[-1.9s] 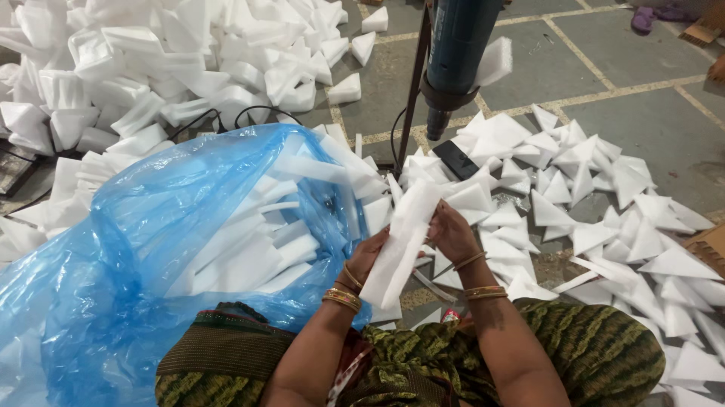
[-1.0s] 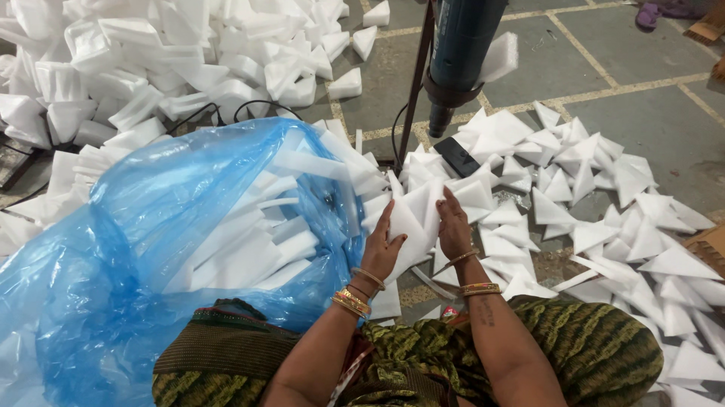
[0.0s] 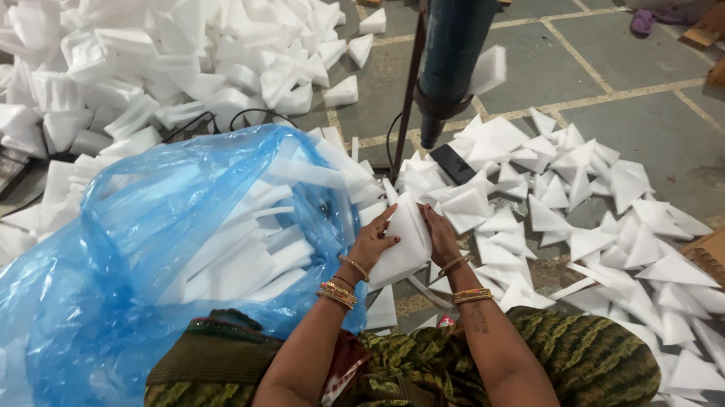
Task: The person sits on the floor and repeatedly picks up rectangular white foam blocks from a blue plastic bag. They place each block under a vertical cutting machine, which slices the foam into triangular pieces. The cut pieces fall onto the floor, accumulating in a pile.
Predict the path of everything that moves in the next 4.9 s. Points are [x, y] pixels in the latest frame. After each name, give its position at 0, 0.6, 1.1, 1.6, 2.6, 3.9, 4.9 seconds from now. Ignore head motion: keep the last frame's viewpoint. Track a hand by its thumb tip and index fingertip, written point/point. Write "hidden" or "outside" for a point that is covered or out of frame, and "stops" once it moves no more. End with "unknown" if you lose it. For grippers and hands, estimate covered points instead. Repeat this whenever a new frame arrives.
white foam corner piece: [402, 240] [402, 166] [403, 227] [399, 248] [411, 261] [393, 235] [401, 247]
left hand: [399, 240]/[397, 205] [399, 155]/[402, 125] [401, 223]/[400, 190] [397, 249]/[398, 211] [409, 266]/[418, 231] [386, 245]/[380, 202] [396, 258]/[393, 216]
right hand: [428, 206]/[412, 207] [437, 134]/[427, 126] [426, 200]/[413, 194] [417, 218]/[407, 201] [442, 203]/[421, 188] [421, 216]/[414, 200] [422, 219]/[413, 207]

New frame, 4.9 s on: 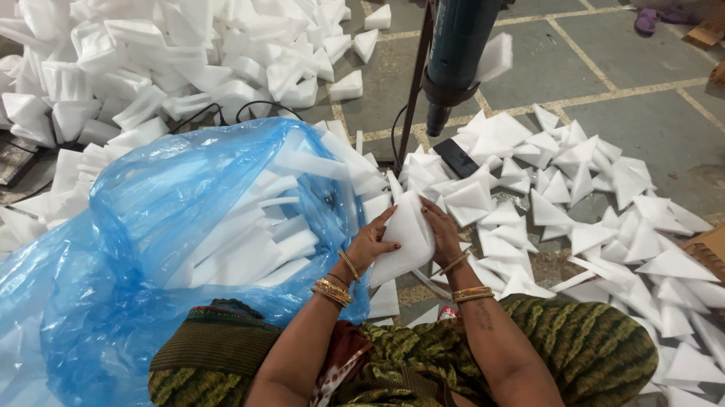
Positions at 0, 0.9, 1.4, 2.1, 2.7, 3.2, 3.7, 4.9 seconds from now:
white foam corner piece: [404, 237] [409, 167] [409, 234] [423, 253] [413, 243] [406, 240] [230, 70] hidden
left hand: [400, 247]/[397, 207] [405, 169]/[405, 131] [406, 239]/[408, 198] [421, 262]/[427, 219] [410, 249]/[419, 205] [386, 251]/[383, 235] [267, 147]/[240, 129] [261, 254]/[254, 240]
right hand: [426, 211]/[417, 199] [439, 143]/[422, 138] [429, 200]/[418, 182] [459, 200]/[435, 179] [460, 186]/[432, 177] [431, 207]/[420, 202] [389, 276]/[391, 268] [394, 324]/[388, 300]

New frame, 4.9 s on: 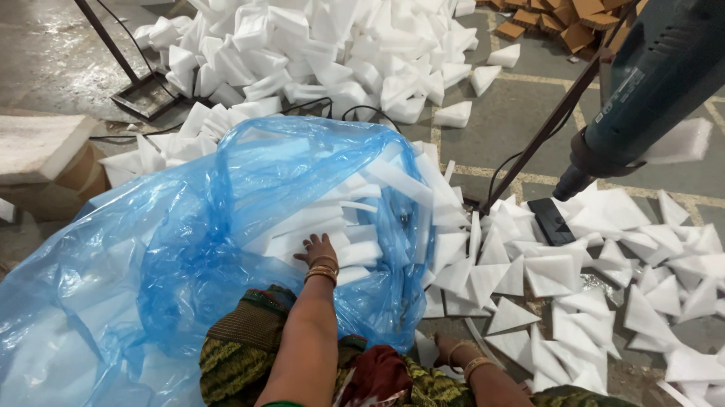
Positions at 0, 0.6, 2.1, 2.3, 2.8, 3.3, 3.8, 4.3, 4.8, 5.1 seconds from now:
long white foam strip: [340, 251] [407, 225] [443, 273] [447, 276] [502, 248] [461, 275] [434, 282] [408, 256] [412, 239] [409, 241]
white foam triangle: [426, 348] [449, 284] [477, 262] [480, 262] [532, 243] [495, 258] [462, 265] [441, 257] stops
white foam triangle: hidden hidden hidden hidden hidden hidden hidden [514, 272] [487, 276] [488, 275]
left hand: [326, 250]/[323, 235] [422, 212]/[410, 193] [459, 230]/[466, 217] [460, 232]/[469, 222] [508, 202]/[527, 209] [472, 231]/[480, 215] [442, 241]/[446, 223] [405, 225]/[411, 224] [407, 219]/[413, 211] [406, 220]/[410, 210]
right hand: [431, 369]/[432, 341] [446, 289]/[453, 281] [488, 265]/[491, 240] [489, 267]/[494, 242] [541, 237]/[542, 215] [503, 259]/[504, 235] [468, 265]/[470, 240] [451, 278]/[448, 263] [470, 289]/[481, 283] [474, 289]/[473, 288]

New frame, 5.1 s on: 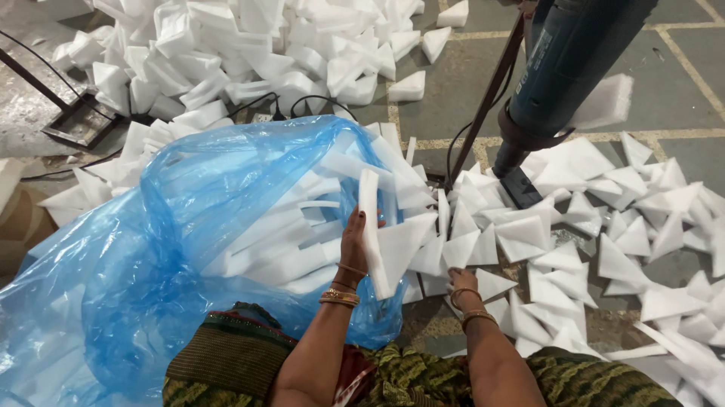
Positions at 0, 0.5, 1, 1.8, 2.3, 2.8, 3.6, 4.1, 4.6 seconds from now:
long white foam strip: [370, 234] [352, 235] [383, 245] [386, 250] [403, 262] [418, 265] [435, 249] [405, 280] [399, 290]
white foam triangle: [402, 240] [371, 249] [399, 268] [399, 271] [417, 293] [431, 295] [456, 271] [427, 296] [422, 308]
white foam triangle: [459, 250] [446, 224] [413, 230] [435, 264] [438, 252] [447, 249] [471, 223] [440, 258] [441, 268]
left hand: [362, 214]/[366, 201] [356, 212]/[342, 201] [384, 224]/[378, 204] [390, 225]/[388, 208] [411, 239]/[415, 221] [423, 238]/[429, 221] [448, 215]/[454, 192] [414, 248]/[421, 222] [422, 259]/[423, 230]
right hand: [448, 266]/[447, 264] [452, 252]/[460, 235] [441, 258]/[439, 239] [451, 259]/[441, 247] [448, 249]/[449, 227] [460, 247]/[460, 226] [483, 222]/[483, 199] [447, 251]/[447, 225] [452, 249]/[447, 224]

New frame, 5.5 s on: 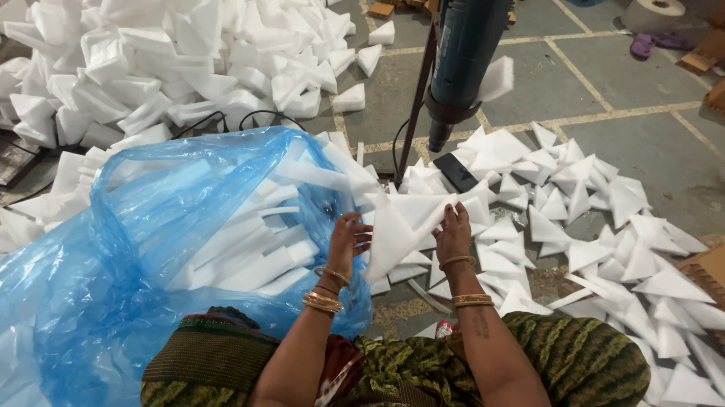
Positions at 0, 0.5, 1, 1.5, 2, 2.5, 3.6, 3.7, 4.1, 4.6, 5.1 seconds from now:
long white foam strip: [387, 235] [399, 256] [403, 250] [408, 181] [399, 238] [391, 263] [387, 264] [388, 264] [388, 266] [389, 262] [401, 253]
white foam triangle: [421, 211] [416, 227] hidden hidden hidden hidden hidden hidden hidden hidden hidden
left hand: [359, 224]/[362, 215] [396, 245]/[391, 211] [401, 242]/[400, 210] [411, 163]/[412, 135] [399, 223]/[399, 194] [391, 253]/[393, 219] outside outside outside [446, 374]/[489, 357] [395, 257]/[391, 222]
right hand: [449, 207]/[449, 201] [422, 215]/[415, 209] [421, 212]/[413, 208] [437, 138]/[428, 132] [416, 198]/[406, 186] [408, 221]/[398, 207] [400, 232]/[405, 212] [400, 233]/[404, 213] [402, 234]/[405, 212] [406, 231]/[407, 208] [425, 214]/[413, 201]

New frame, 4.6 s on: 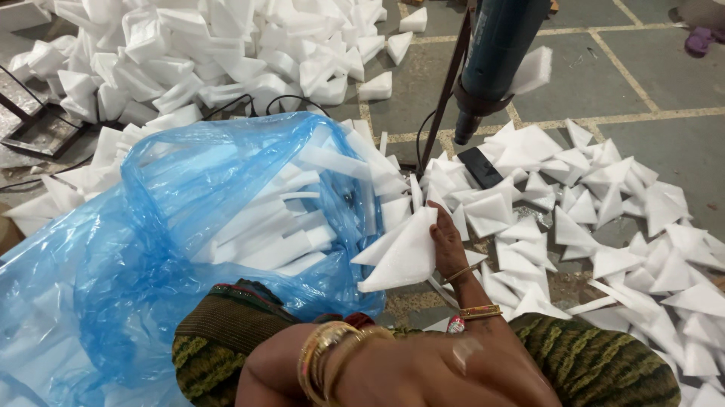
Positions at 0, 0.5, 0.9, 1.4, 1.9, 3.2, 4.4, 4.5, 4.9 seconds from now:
long white foam strip: [406, 258] [419, 250] [430, 224] [432, 196] [420, 247] [406, 233] [417, 241] stops
left hand: [455, 374]/[500, 361] [412, 253]/[410, 218] [421, 231]/[422, 195] [427, 201]/[427, 164] [418, 249]/[420, 205] [403, 244]/[409, 205] [413, 248]/[414, 208] [413, 251]/[415, 211] [417, 242]/[418, 206]
right hand: [425, 228]/[428, 205] [445, 212]/[434, 198] [456, 197]/[450, 177] [458, 170]/[453, 153] [437, 217]/[428, 197] [419, 235]/[423, 202] [441, 219]/[435, 205] [440, 220]/[434, 206] [447, 212]/[437, 201]

